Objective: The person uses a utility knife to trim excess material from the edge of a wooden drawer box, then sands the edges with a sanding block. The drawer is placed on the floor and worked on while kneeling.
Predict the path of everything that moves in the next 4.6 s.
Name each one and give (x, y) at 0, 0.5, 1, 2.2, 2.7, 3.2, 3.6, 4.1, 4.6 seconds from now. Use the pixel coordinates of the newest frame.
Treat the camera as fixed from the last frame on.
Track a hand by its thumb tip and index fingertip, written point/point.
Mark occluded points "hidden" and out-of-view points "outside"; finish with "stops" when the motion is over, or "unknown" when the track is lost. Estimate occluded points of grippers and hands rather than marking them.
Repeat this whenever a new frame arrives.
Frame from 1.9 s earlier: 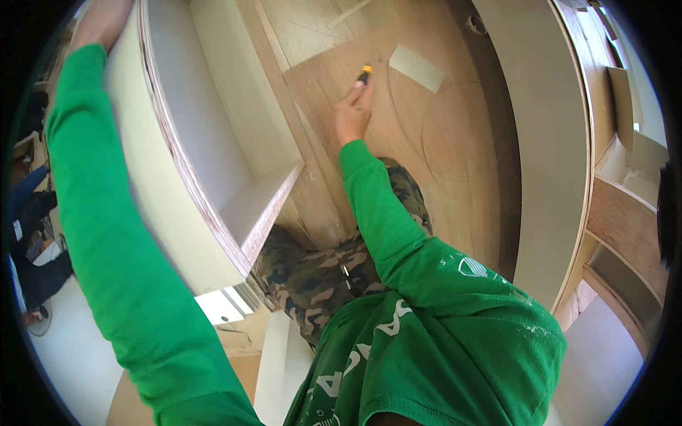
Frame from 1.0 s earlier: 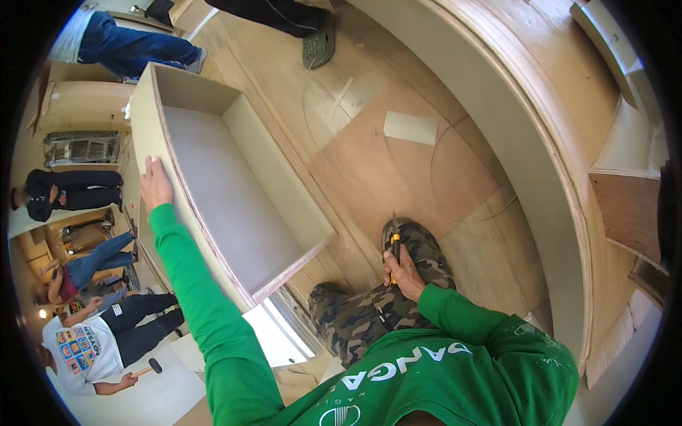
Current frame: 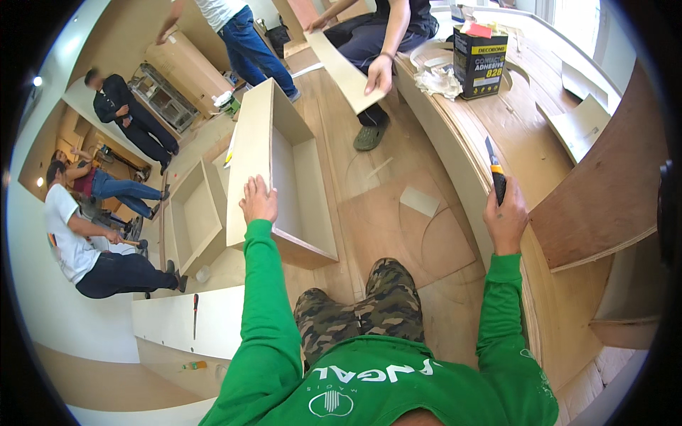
large plywood drawer box: (277, 179) (261, 181) (259, 195) (269, 191) (277, 182) (279, 182) (280, 183) stops
left hand: (273, 190)/(256, 175) (255, 195)/(253, 187) (244, 187)/(252, 183) (256, 190)/(248, 192) (256, 189)/(239, 184) (256, 190)/(239, 183) (263, 199)/(237, 182) (256, 204)/(235, 182) (254, 203)/(233, 181)

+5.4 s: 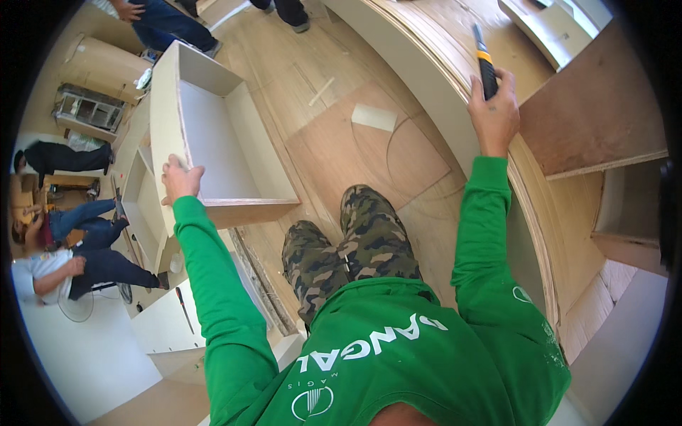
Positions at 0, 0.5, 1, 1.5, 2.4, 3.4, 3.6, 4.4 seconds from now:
large plywood drawer box: (213, 138) (193, 130) (183, 137) (197, 130) (208, 119) (273, 120) (279, 116) (281, 123)
black and yellow utility knife: (485, 67) (490, 67) (493, 79) (489, 84) stops
left hand: (204, 170)/(172, 154) (214, 151)/(183, 141) (209, 164)/(178, 149) (197, 197)/(170, 165) (155, 195)/(146, 158) (272, 224)/(254, 207) (276, 231)/(262, 218) (296, 253)/(288, 245)
right hand: (477, 74)/(495, 70) (485, 82)/(499, 68) (494, 81)/(504, 74) (288, 195)/(303, 191) (307, 178)/(316, 176) (379, 140)/(382, 127) (383, 151)/(387, 132) (369, 105)/(370, 97)

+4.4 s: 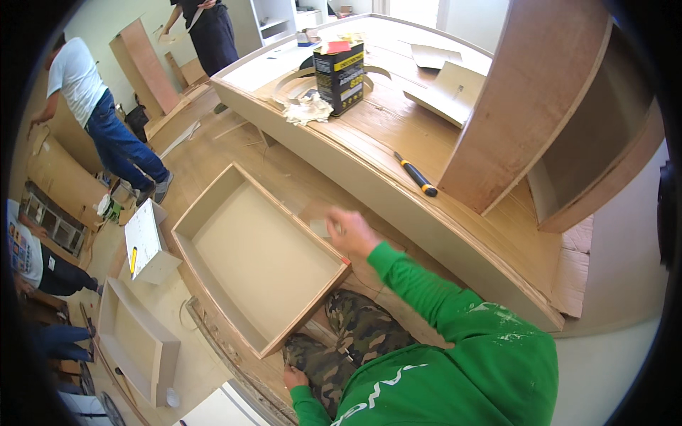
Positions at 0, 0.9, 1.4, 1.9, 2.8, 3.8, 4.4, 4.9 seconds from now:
large plywood drawer box: (259, 256) (232, 257) (242, 248) (258, 263) (253, 259) (251, 257) (254, 251) (229, 225)
dark sanding block: hidden hidden hidden (362, 266) (329, 232) (293, 206) (348, 255) (244, 167)
left hand: (295, 366)/(284, 361) (239, 337)/(248, 339) (246, 338)/(234, 337) (295, 305)/(296, 316) (299, 311)/(299, 321) (301, 311)/(301, 321) (246, 257)/(234, 254) (247, 261)/(233, 258)
right hand: (328, 225)/(327, 217) (344, 78)/(353, 72) (276, 76)/(273, 64) (357, 277)/(344, 261) (321, 245)/(310, 231) (287, 219)/(273, 209) (350, 273)/(332, 256) (247, 174)/(243, 165)

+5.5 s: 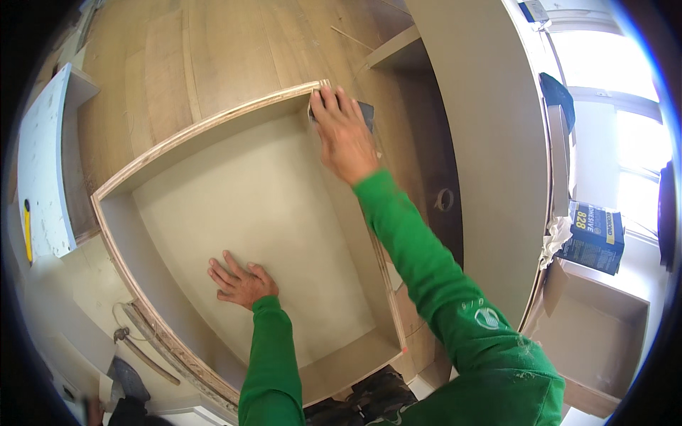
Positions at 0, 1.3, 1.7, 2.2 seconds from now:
large plywood drawer box: (254, 240) (258, 257) (257, 257) (268, 241)
dark sanding block: (343, 114) (377, 156) (370, 169) (352, 178)
left hand: (247, 264)/(223, 252) (264, 253)/(235, 241) (265, 253)/(235, 242) (268, 253)/(245, 241)
right hand: (323, 133)/(318, 95) (373, 160)/(369, 129) (363, 175)/(366, 150) (350, 194)/(342, 165)

